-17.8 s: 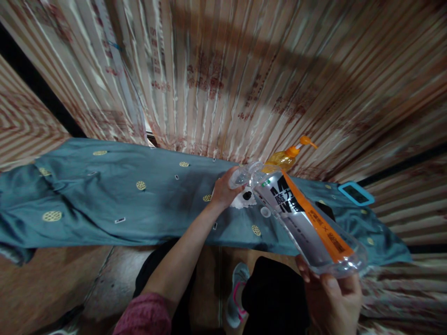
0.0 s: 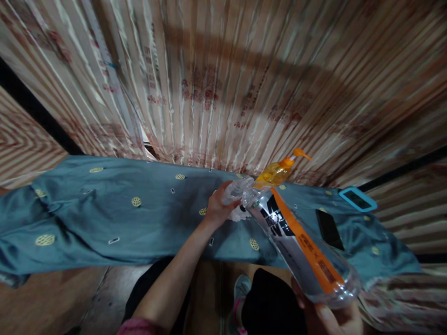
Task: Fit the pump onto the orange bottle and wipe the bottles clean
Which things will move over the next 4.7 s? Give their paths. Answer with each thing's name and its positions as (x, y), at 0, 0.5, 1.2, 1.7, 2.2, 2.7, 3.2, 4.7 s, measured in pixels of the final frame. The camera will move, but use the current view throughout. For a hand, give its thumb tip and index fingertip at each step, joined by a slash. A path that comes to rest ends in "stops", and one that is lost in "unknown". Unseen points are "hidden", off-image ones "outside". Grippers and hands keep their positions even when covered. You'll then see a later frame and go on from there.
large clear bottle with orange and silver label: (300, 245) (295, 238) (295, 237) (301, 237) (303, 235) (303, 234) (303, 235) (308, 240)
right hand: (314, 292)/(327, 260) (316, 292)/(326, 258) (322, 292)/(328, 256) (328, 288)/(326, 261) (336, 284)/(326, 255) (331, 282)/(327, 264) (331, 280)/(327, 255) (328, 288)/(328, 260)

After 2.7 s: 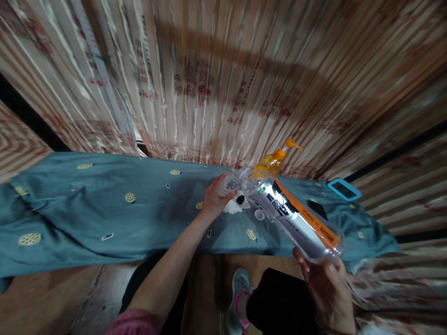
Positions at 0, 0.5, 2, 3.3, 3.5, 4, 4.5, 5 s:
large clear bottle with orange and silver label: (297, 219) (297, 219) (302, 222) stops
right hand: (323, 259)/(320, 244) (323, 256)/(320, 236) (321, 263)/(320, 240) (319, 265)/(324, 237) (319, 266)/(324, 236) (318, 266)/(323, 236) (319, 267)/(323, 239) (317, 265)/(322, 242)

